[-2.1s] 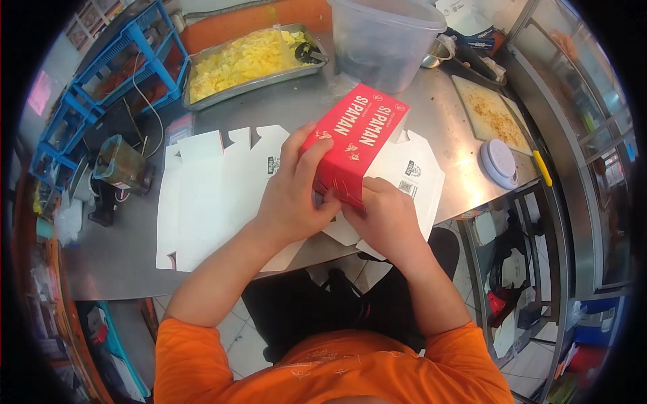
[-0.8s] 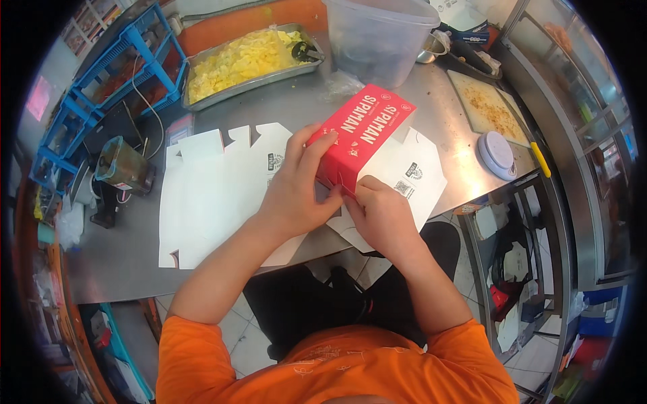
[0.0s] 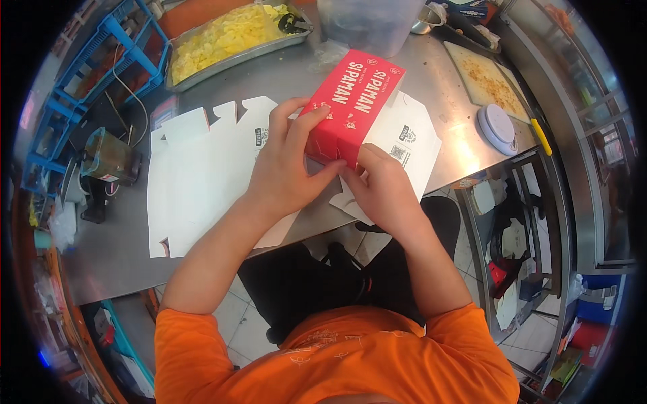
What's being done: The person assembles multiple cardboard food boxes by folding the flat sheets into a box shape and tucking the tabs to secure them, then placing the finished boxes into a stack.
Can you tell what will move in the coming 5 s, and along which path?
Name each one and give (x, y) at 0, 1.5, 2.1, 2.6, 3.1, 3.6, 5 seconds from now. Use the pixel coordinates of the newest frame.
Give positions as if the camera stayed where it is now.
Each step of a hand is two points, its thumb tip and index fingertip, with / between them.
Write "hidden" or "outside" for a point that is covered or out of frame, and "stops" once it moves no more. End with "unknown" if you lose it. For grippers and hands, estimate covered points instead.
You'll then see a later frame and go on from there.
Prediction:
left hand: (334, 164)/(327, 106) (299, 136)/(292, 98) (294, 141)/(288, 105) (299, 149)/(292, 108) (301, 150)/(297, 109) (293, 146)/(289, 109) (299, 143)/(298, 110)
right hand: (344, 171)/(344, 157) (454, 205)/(451, 223) (391, 236)/(409, 244) (374, 222)/(392, 226) (407, 210)/(420, 223) (366, 204)/(383, 212) (392, 190)/(396, 207)

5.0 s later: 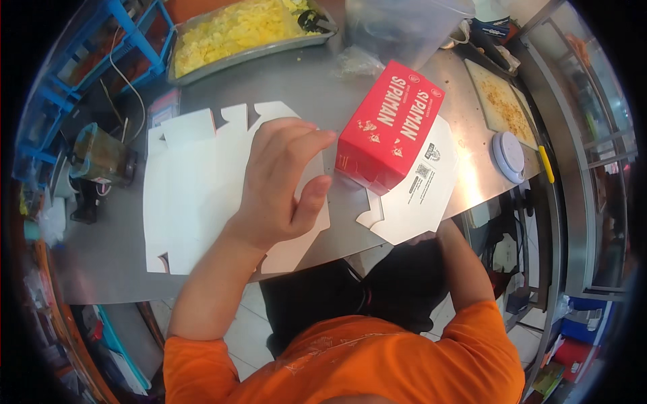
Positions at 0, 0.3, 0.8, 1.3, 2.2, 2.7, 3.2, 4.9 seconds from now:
red and white SIPAMAN cardboard box sheet: (219, 186) (219, 186) (219, 186) (219, 186) (219, 186) (219, 186) (219, 186) (223, 169)
left hand: (331, 174)/(332, 135) (340, 189)/(339, 149) (330, 173)/(333, 135) (308, 310)/(326, 266) (379, 303)/(388, 300) (380, 306)/(387, 303) (368, 299)/(373, 297) (155, 168)/(133, 160)
right hand: (398, 207)/(400, 225) (403, 228)/(410, 244) (366, 239)/(369, 241) (366, 289)/(376, 289) (376, 293)/(384, 298) (384, 299)/(387, 305) (385, 302)/(387, 306) unknown

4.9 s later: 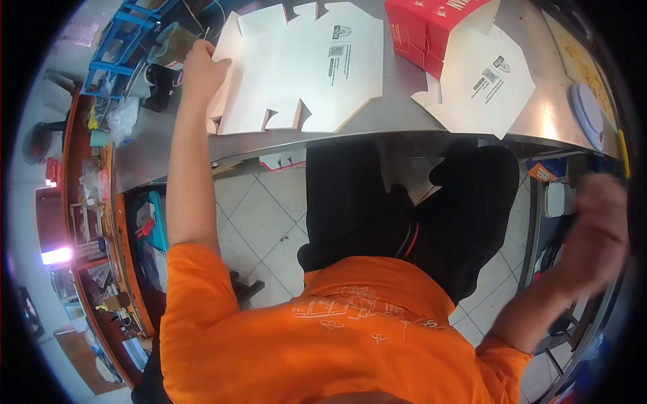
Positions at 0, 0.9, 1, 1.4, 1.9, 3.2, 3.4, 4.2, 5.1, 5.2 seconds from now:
red and white SIPAMAN cardboard box sheet: (295, 71) (408, 42) (358, 19) (500, 117) (607, 197) (537, 160) (524, 135) (513, 144) (496, 148) (485, 147)
left hand: (228, 59)/(208, 54) (313, 117)/(279, 94) (260, 124)/(220, 110) (413, 273)/(404, 272) (475, 344)/(469, 383) (480, 249)/(502, 203) (479, 229)/(496, 201) (448, 238)/(461, 230) (474, 291)/(394, 391) (480, 282)/outside

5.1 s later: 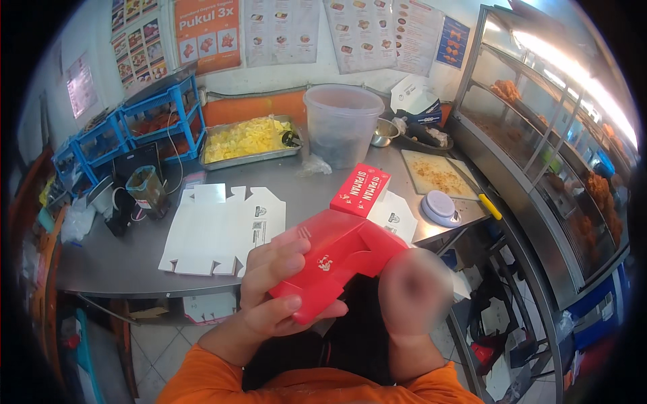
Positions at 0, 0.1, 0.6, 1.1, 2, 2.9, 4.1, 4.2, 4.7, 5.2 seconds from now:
red and white SIPAMAN cardboard box sheet: (339, 258) (333, 260) (329, 253) (328, 265) (322, 266) (325, 274) (317, 221) (313, 219) (311, 220) (357, 165)
left hand: (343, 311)/(302, 296) (343, 306)/(305, 302) (350, 302)/(321, 307) (346, 311)/(329, 326) (350, 324)/(341, 350) (336, 329)/(326, 311) (324, 295)/(308, 281) (323, 292)/(306, 278) (290, 282)/(257, 255) (263, 161)/(275, 153)
right hand: (389, 262)/(386, 259) (382, 266)/(378, 269) (365, 268)/(356, 273) (376, 268)/(368, 274) (364, 285)/(347, 268) (356, 276)/(333, 255) (349, 236)/(322, 239) (340, 238)/(314, 245) (321, 269)/(307, 253) (382, 281)/(352, 283)

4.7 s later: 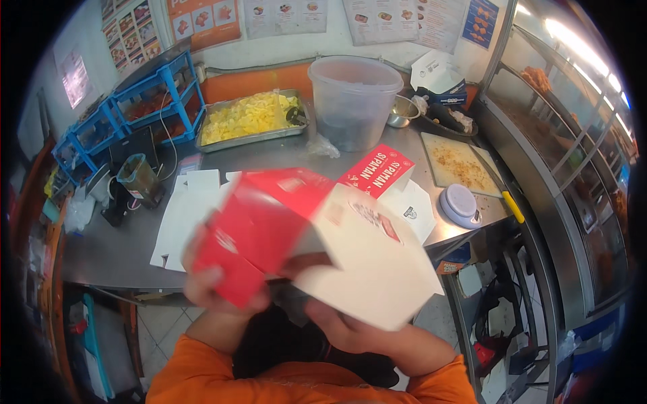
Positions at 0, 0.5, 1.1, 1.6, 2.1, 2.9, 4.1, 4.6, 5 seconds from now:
red and white SIPAMAN cardboard box sheet: (303, 232) (368, 159) (451, 257) (361, 330) (338, 313) (325, 316) (317, 317) stops
left hand: (275, 303)/(234, 278) (252, 152)/(269, 141) (412, 253)/(413, 205) (350, 374)/(376, 348) (313, 332)/(316, 329) (321, 303)/(318, 301) (311, 317)/(311, 319) (308, 314)/(307, 319) (312, 316)/(315, 316)
right hand: (311, 294)/(297, 270) (388, 296)/(352, 297) (435, 323)/(427, 311) (360, 373)/(350, 362) (338, 333)/(337, 334) (326, 322)/(324, 318) (327, 315)/(329, 308) (322, 310)/(323, 303) (321, 327)/(320, 311)

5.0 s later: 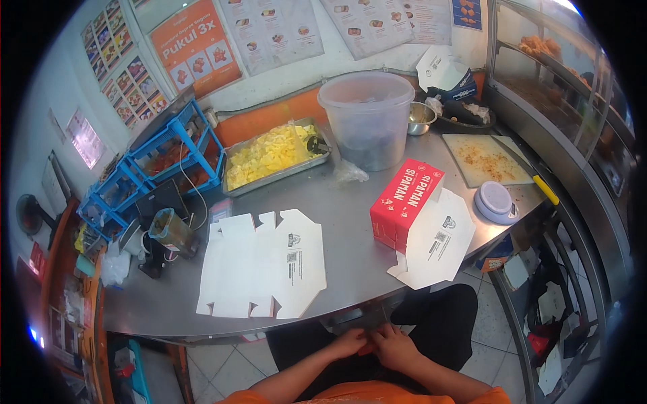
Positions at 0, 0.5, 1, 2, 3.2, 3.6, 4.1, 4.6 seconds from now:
red SIPAMAN cardboard food box: (397, 198) (397, 198) (399, 192) (361, 200) (355, 203) stops
red SIPAMAN cardboard food box: (417, 207) (417, 207) (418, 201) (378, 203) (372, 206) stops
red and white SIPAMAN cardboard box sheet: (366, 338) (400, 345) (439, 357) (420, 219) (394, 211) stops
left hand: (365, 338)/(367, 338) (404, 341)/(412, 324) (409, 239)/(404, 207) (384, 244)/(380, 217) (374, 251)/(374, 227) stops
right hand: (375, 348)/(372, 333) (403, 354)/(405, 330) (487, 376)/(482, 325) (403, 256)/(403, 240) (383, 251)/(379, 233) (389, 263)/(387, 249) stops

